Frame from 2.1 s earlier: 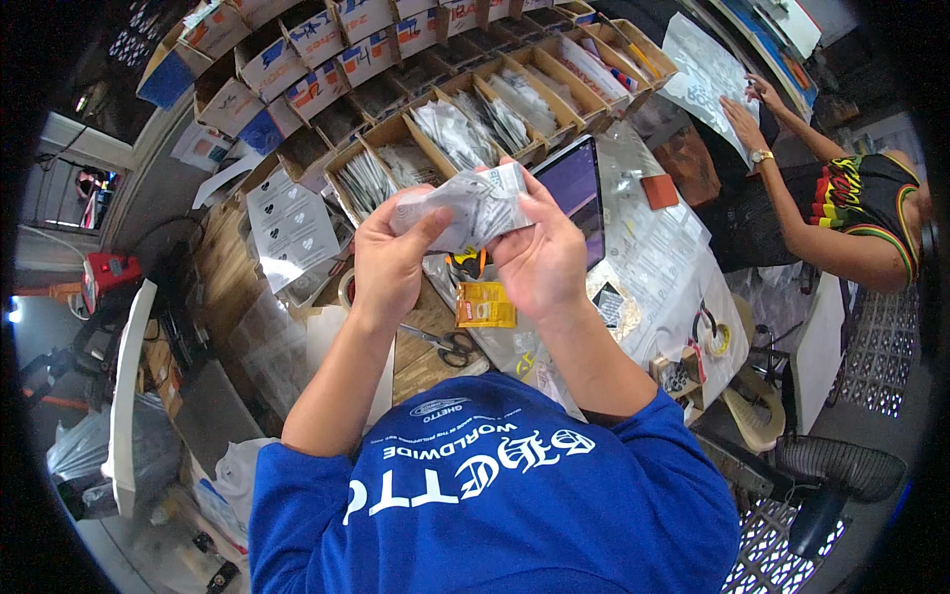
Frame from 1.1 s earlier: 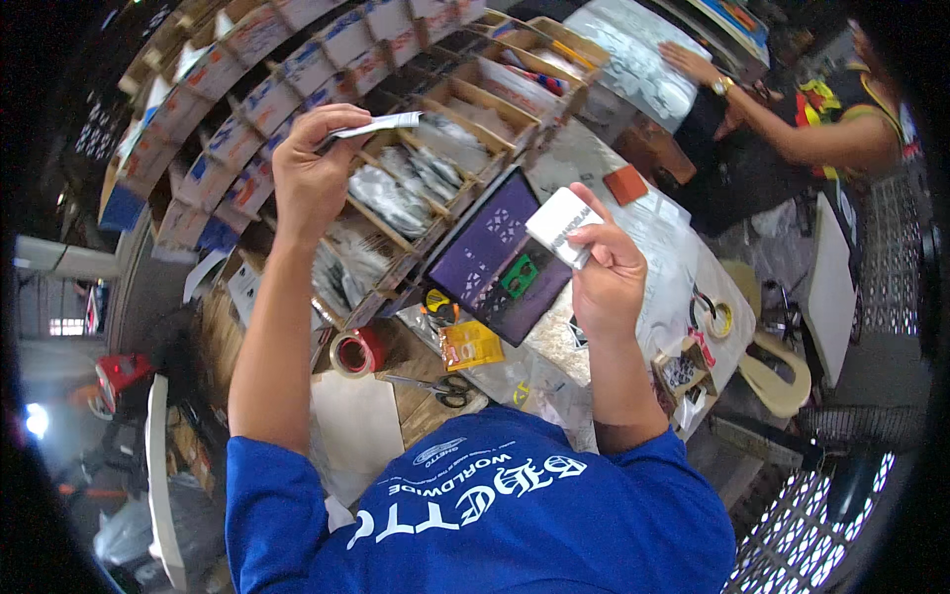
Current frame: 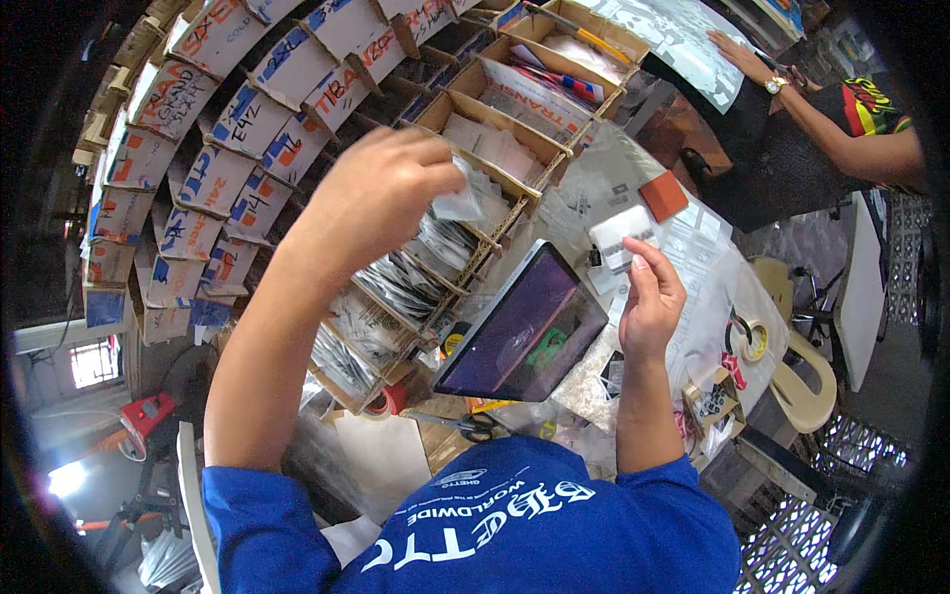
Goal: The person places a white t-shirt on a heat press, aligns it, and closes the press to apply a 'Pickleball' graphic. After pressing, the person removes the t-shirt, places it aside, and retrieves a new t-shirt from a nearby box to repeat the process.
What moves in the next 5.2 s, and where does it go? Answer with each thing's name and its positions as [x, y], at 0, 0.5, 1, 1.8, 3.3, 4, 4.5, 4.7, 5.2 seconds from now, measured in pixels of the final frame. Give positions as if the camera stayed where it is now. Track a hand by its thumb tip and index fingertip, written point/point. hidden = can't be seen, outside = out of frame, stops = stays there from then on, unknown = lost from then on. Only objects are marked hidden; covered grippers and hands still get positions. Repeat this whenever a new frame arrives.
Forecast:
stack of white labels with a grey stripe: [623, 238] [615, 218] [551, 364] [490, 441] [81, 101] hidden hidden hidden hidden
left hand: [416, 186]/[444, 179] [438, 191]/[481, 161] [518, 398]/[524, 369] [447, 452]/[471, 457] unknown
right hand: [636, 262]/[627, 242] [619, 239]/[625, 215] [551, 372]/[567, 339] [510, 441]/[464, 407] [586, 283]/[592, 252] [552, 191]/[552, 179] [481, 188]/[489, 177] [477, 182]/[488, 172] [502, 153]/[515, 153]

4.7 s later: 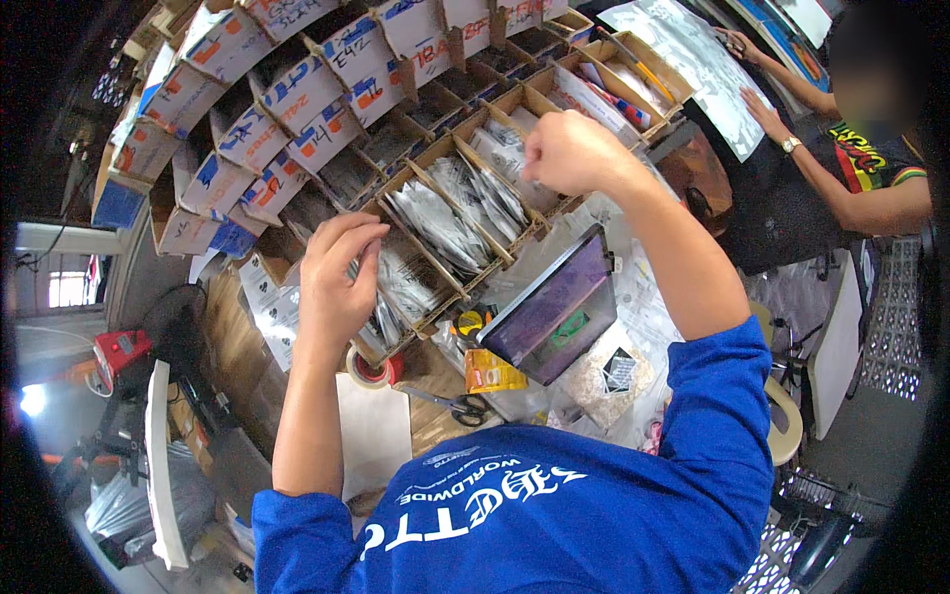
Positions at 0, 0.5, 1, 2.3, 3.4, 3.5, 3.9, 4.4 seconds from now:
long cardboard divider tray: [245, 37] [245, 37] [314, 3] [449, 171] stops
small transfer label with round logo: hidden [532, 139] outside [686, 60] [380, 446] [378, 448] [383, 436] [374, 431]
left hand: [376, 245]/[382, 229] [228, 235]/[224, 214] [96, 186]/[125, 169] [322, 361]/[304, 332] [359, 462]/[358, 450] [357, 461]/[356, 451] [366, 444]/[364, 433] [359, 441]/[356, 433]
right hand: [531, 171]/[542, 165] [564, 150]/[573, 153] outside [688, 51]/[682, 46] [397, 466]/[398, 455] [404, 444]/[407, 434] [529, 200]/[533, 187] [389, 183]/[406, 166]

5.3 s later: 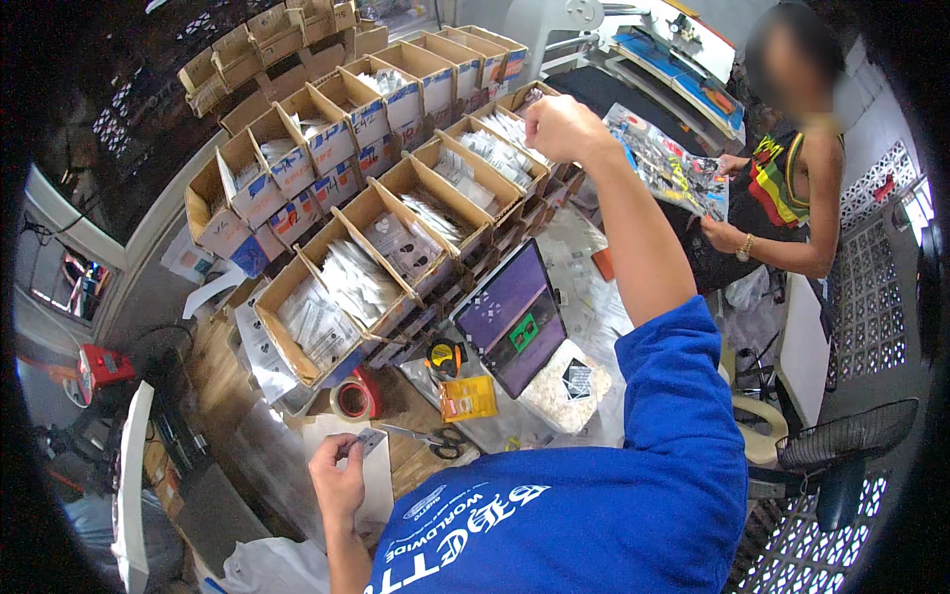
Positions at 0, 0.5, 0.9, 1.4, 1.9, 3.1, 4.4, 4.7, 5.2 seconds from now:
small transfer label with round logo: [367, 441] [372, 447] [373, 447] [371, 455] [367, 464] [241, 581] stops
transfer label with heart logo: hidden hidden hidden [454, 200] [423, 172] [284, 586] outside [317, 562] [321, 534]
left hand: [357, 446]/[354, 440] [362, 453]/[359, 445] [362, 453]/[359, 447] [359, 464]/[357, 457] [352, 475]/[349, 468] [230, 568]/[224, 564] outside [307, 565]/[309, 561] [310, 539]/[310, 536]
right hand: [537, 136]/[533, 137] [464, 203]/[458, 192] [464, 202]/[465, 204] [469, 190]/[470, 185] [452, 170]/[449, 165] [278, 583]/[282, 578] outside/[305, 580] [310, 559]/[310, 541] [317, 528]/[314, 511]

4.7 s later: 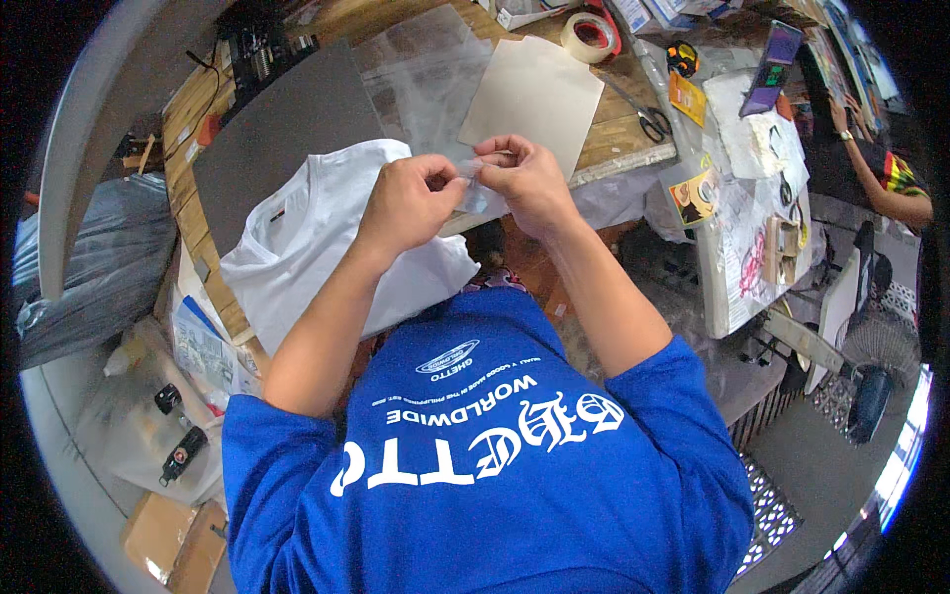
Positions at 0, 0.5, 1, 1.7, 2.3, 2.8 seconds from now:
transfer label with heart logo: [473, 186] [490, 153] [482, 154] [612, 195] [480, 216] [424, 184]
beige paper sheet: [534, 104] [534, 104] [534, 104] [357, 69] [143, 217] [159, 215]
left hand: [459, 185]/[453, 186] [479, 148]/[470, 151] [470, 142]/[458, 145] [322, 131]/[303, 128] [179, 199]/[175, 193] [401, 177]/[402, 177]
right hand: [471, 174]/[476, 153] [489, 140]/[487, 123] [491, 144]/[489, 127] [618, 176]/[619, 168] [478, 197]/[489, 178] [427, 171]/[438, 152]

